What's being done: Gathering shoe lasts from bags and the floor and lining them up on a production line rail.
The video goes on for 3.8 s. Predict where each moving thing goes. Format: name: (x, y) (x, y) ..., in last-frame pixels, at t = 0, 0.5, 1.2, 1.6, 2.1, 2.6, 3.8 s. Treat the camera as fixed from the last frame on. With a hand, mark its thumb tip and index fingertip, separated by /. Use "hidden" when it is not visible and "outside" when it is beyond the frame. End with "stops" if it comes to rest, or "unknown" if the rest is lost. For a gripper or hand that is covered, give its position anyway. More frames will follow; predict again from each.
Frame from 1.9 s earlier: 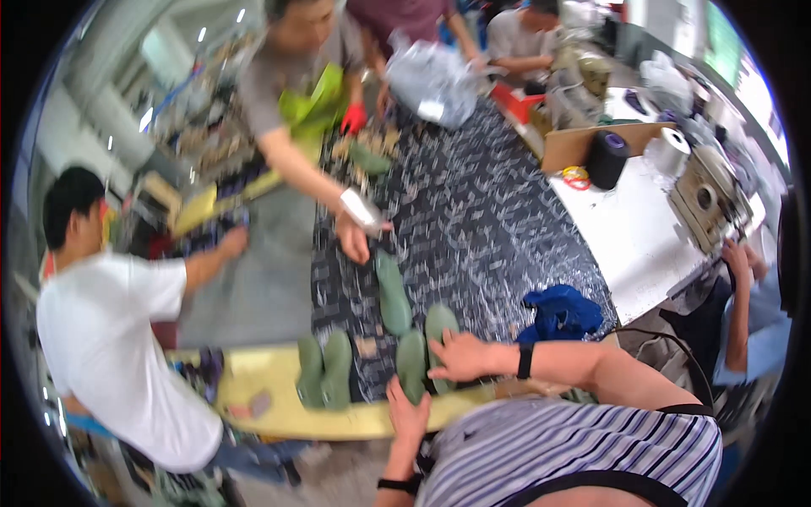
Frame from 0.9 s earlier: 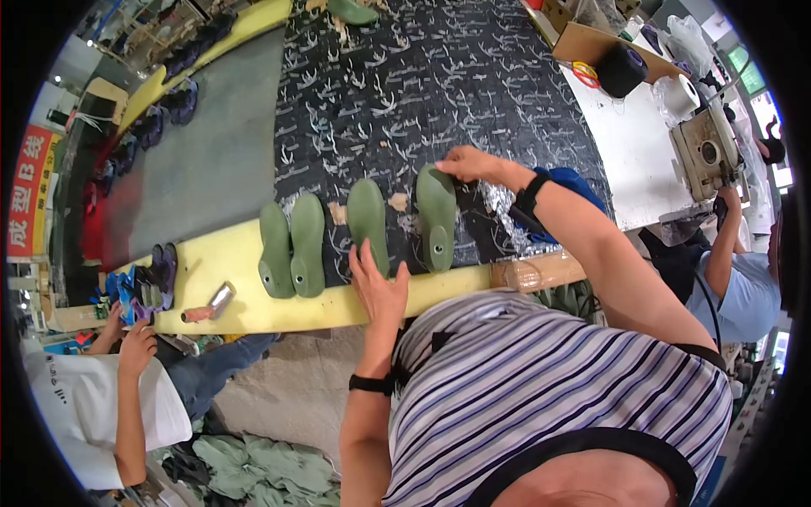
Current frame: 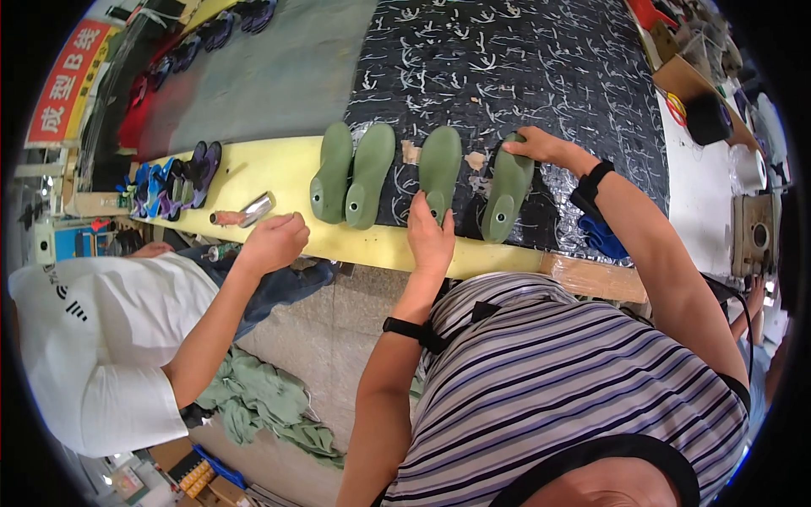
green shoe last: (438, 169) (438, 169) (305, 176) (283, 189) stops
green shoe last: (508, 189) (513, 187) (497, 189) (498, 190) (515, 177) (576, 197) hidden
green shoe last: hidden hidden hidden hidden hidden (538, 365) (543, 347)
left hand: (445, 211)/(420, 191) (448, 212)/(423, 191) (308, 220)/(286, 211) (492, 225)/(474, 198) (510, 206)/(499, 163) (580, 214)/(572, 176) (556, 209)/(549, 183)
right hand: (502, 145)/(515, 142) (507, 144)/(518, 142) (493, 149)/(506, 143) (493, 148)/(507, 144) (648, 308)/(636, 308) (481, 413)/(474, 413) (510, 341)/(507, 345)

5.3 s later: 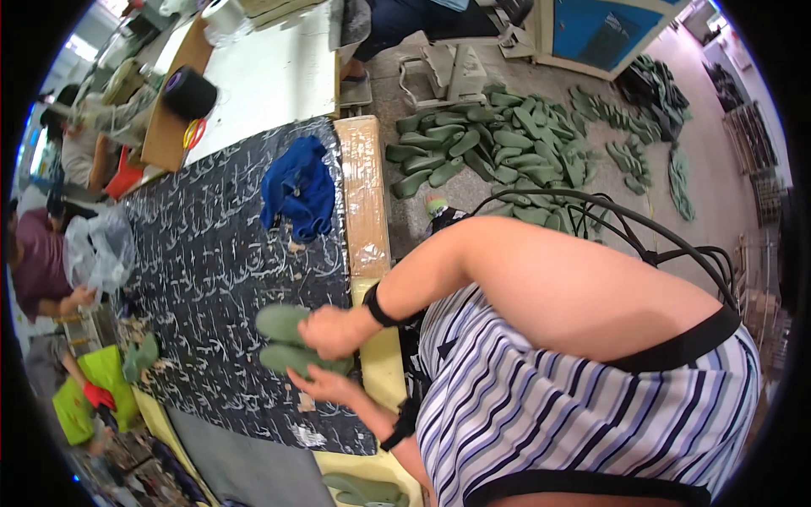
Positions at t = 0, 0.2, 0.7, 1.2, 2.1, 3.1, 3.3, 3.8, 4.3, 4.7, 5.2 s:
green shoe last: (299, 361) (287, 388) hidden hidden hidden (286, 405) stops
green shoe last: (289, 324) (291, 364) (290, 377) stops
green shoe last: (412, 183) (412, 183) (412, 183) (410, 181) (429, 207) (412, 155) (373, 253) (287, 341) stops
green shoe last: (446, 171) (446, 171) (446, 171) (446, 171) (441, 174) (486, 95) (421, 146) (281, 307) stops
left hand: (308, 367)/(289, 368) (297, 404)/(285, 400) (456, 181)/(444, 170) (421, 187)/(414, 176) (427, 200)/(434, 208) (391, 155)/(418, 147) (347, 261)/(375, 231) (345, 353)/(364, 332) (467, 191)/(469, 194) (459, 164)/(450, 161) (461, 165)/(451, 159)
right hand: (328, 348)/(316, 332) (341, 400)/(326, 384) (438, 198)/(443, 199) (465, 181)/(469, 184) (460, 170)/(459, 169) (501, 86)/(506, 76) (436, 124)/(445, 108) (318, 318)/(318, 310) (483, 170)/(485, 171) (494, 155)/(497, 159) (495, 183)/(494, 186)

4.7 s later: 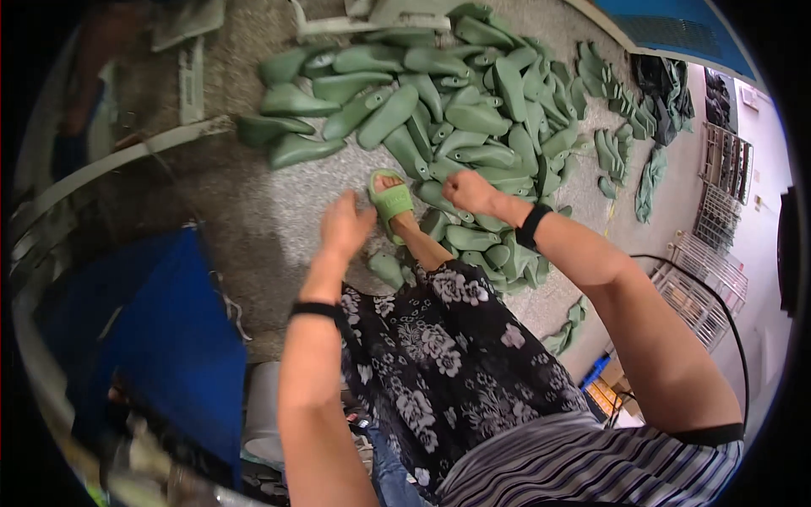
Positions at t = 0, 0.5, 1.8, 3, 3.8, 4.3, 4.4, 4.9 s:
green shoe last: outside outside outside outside outside (137, 501) outside outside
green shoe last: (388, 117) (378, 126) (324, 504) outside stops
green shoe last: hidden hidden (475, 327) outside stops
left hand: (370, 211)/(353, 193) (374, 156)/(359, 140) outside/(353, 477) outside outside outside outside outside
right hand: (445, 192)/(449, 194) (430, 204)/(428, 207) (538, 370)/(558, 317) unknown

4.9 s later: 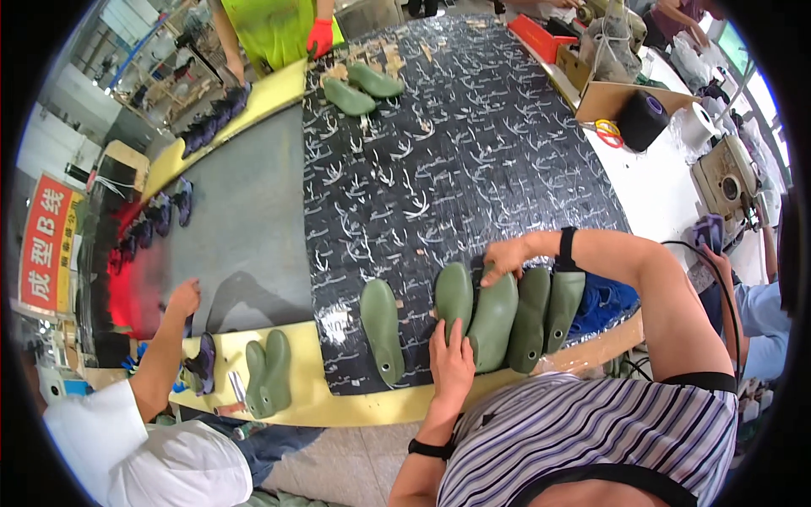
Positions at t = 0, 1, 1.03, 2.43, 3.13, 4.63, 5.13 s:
green shoe last: (381, 330) (381, 330) (381, 330) (381, 330) (371, 320) (368, 358) hidden
green shoe last: (454, 302) (418, 333) (418, 333) (418, 333) (407, 324) (385, 350) hidden
green shoe last: (493, 319) hidden hidden (422, 53) (422, 53) (422, 53) hidden
green shoe last: (528, 319) (525, 313) (526, 313) (440, 102) stops
green shoe last: (564, 308) (564, 308) (564, 308) (451, 317) (442, 323) (402, 340) hidden
left hand: (467, 342)/(459, 322) (477, 356)/(461, 332) (500, 353)/(485, 326) (468, 361)/(444, 344) (422, 341)/(401, 339) (460, 339)/(442, 320) (442, 308)/(431, 290)
right hand: (481, 286)/(495, 280) (533, 271)/(540, 260) (532, 277)/(536, 265) (467, 163)/(464, 172) (445, 327)/(456, 333) (519, 334)/(520, 332) (524, 480)/(523, 482)

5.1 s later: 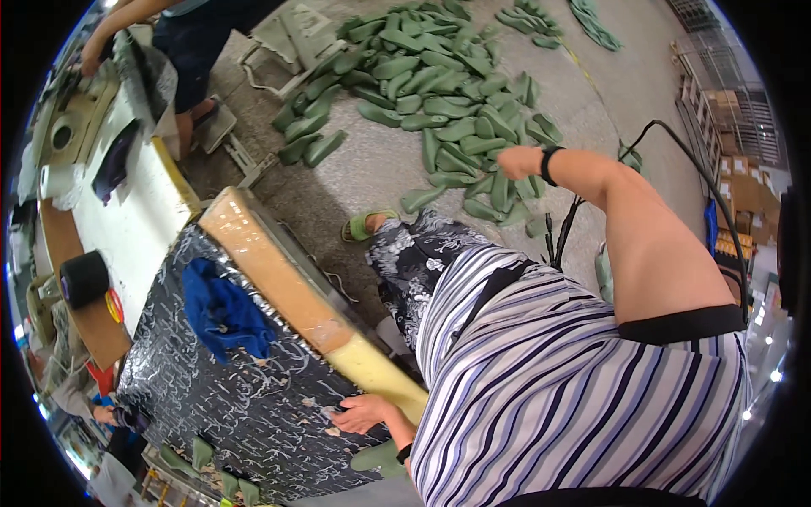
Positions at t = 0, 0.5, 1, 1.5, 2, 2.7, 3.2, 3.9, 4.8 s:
green shoe last: (421, 199) (421, 199) (421, 199) (420, 197) (404, 220) (396, 258) (400, 258) (447, 229) (327, 388)
green shoe last: hidden hidden (481, 145) (481, 145) (481, 145) (481, 145) (481, 150) (449, 180) (301, 399)
left hand: (338, 403)/(330, 413) (330, 411)/(324, 422) (416, 265)/(397, 253) (424, 206)/(424, 187) (410, 220)/(398, 217) (401, 252)/(391, 252) (406, 250)/(399, 251) (452, 221)/(428, 216) (341, 399)/(329, 403)
right hand: (508, 173)/(510, 169) (532, 222)/(537, 229) (520, 198)/(525, 201) (478, 207)/(480, 207) (477, 162)/(477, 161) (467, 137)/(462, 121) (479, 154)/(468, 138) (461, 189)/(438, 166) (348, 366)/(313, 391)

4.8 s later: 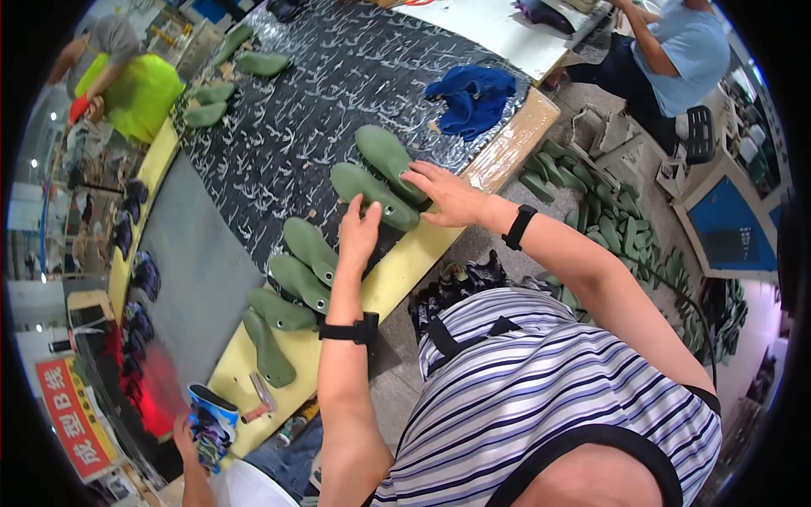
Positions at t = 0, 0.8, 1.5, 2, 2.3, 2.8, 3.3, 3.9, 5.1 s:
green shoe last: (373, 195) (346, 205) (341, 203) hidden hidden hidden hidden hidden hidden
green shoe last: (390, 162) (367, 175) (366, 201) hidden hidden hidden hidden hidden hidden
green shoe last: (538, 187) (538, 187) (538, 187) (538, 187) (538, 187) (538, 187) (538, 187) (548, 242) (549, 200)
green shoe last: (567, 269) (567, 269) (567, 269) (567, 269) (567, 269) (567, 269) (567, 269) (575, 270) (610, 250)
blue cloth: (471, 99) (471, 99) (447, 103) (433, 142) (503, 112) (573, 146) stops
left hand: (376, 208)/(357, 197) (390, 225)/(347, 221) (346, 158)/(356, 160) (383, 125)/(409, 119) (485, 148)/(471, 113) (534, 222)/(533, 210) (553, 228)/(548, 214) (552, 242)/(548, 245) (581, 242)/(570, 236)
right hand: (427, 210)/(406, 174) (398, 222)/(377, 179) (415, 111)/(416, 101) (385, 112)/(393, 99) (444, 109)/(455, 97) (556, 272)/(556, 272) (576, 287)/(580, 284) (576, 280)/(576, 281) (626, 257)/(626, 250)

